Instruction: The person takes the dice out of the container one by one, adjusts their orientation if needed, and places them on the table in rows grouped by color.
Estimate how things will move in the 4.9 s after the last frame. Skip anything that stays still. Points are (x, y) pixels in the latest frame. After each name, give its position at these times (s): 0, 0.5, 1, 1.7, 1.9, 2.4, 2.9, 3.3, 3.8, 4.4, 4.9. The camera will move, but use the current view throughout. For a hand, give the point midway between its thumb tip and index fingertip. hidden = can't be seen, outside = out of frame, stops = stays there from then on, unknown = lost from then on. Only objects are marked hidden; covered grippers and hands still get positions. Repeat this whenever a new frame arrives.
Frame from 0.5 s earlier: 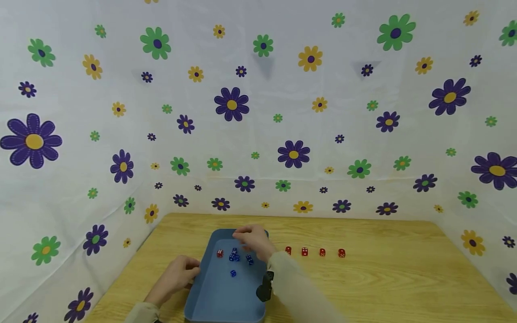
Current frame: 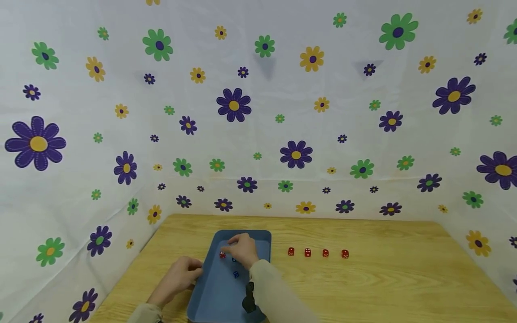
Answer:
red die with white pips: (222, 255) (223, 254) (223, 253) (228, 243) (229, 236) (242, 231) (261, 231) (277, 233) (302, 237) (338, 241) (360, 250)
right hand: (219, 240) (216, 248) (216, 249) (221, 241) (223, 234) (233, 230) (252, 228) (267, 231) (290, 234) (325, 238) (345, 246)

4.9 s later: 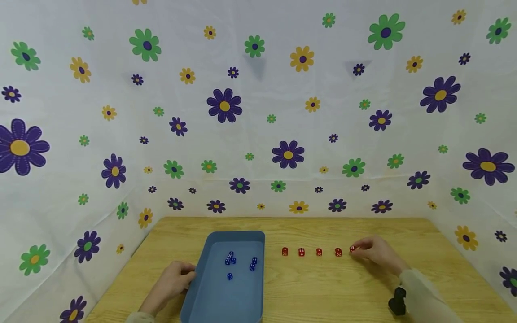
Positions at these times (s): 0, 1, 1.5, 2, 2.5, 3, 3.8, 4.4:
right hand: (338, 244) (344, 247) (344, 245) (320, 237) (286, 241) (253, 246) (223, 264) (222, 271)

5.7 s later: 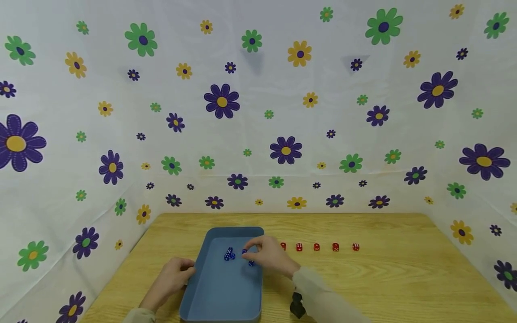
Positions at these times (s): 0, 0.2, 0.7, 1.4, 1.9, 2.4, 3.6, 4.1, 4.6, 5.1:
small blue die: (244, 251) (253, 247) (275, 248) (273, 264) (272, 266) stops
right hand: (236, 248) (244, 244) (264, 244) (263, 260) (262, 263) (262, 259) (230, 240) (225, 242) (224, 250) (224, 253)

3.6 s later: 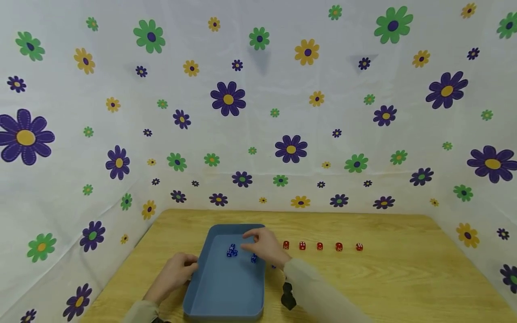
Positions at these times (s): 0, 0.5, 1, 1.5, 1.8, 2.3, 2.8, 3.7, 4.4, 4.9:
small blue die: (235, 253) (235, 253) (235, 253) (235, 253) (235, 251) (236, 244) (250, 241) (280, 243) (289, 261) (289, 264)
right hand: (234, 237) (229, 239) (227, 247) (227, 250) (227, 248) (229, 240) (242, 237) (270, 240) (278, 257) (278, 260)

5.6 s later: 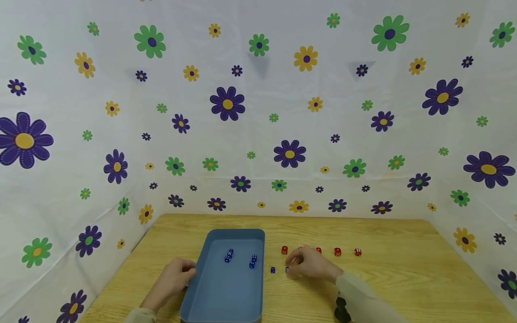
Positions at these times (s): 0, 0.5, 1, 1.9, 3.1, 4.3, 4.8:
blue die with white pips: (254, 258) (254, 258) (254, 258) (254, 258) (259, 251) (291, 252) (298, 254)
right hand: (276, 261) (271, 252) (255, 247) (246, 251) (251, 245) (281, 246) (287, 249)

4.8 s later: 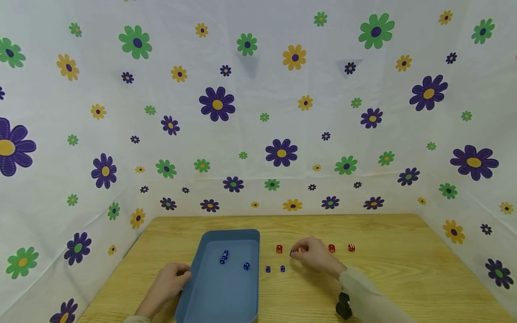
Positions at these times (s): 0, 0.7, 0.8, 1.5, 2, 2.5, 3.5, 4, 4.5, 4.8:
blue die with white pips: (292, 253) (299, 263) (299, 264) (298, 267) (297, 267) (298, 268) hidden hidden hidden hidden
right hand: (281, 248) (287, 257) (286, 257) (285, 263) (284, 262) (277, 248) (241, 252) (238, 260) (239, 261) (239, 255)

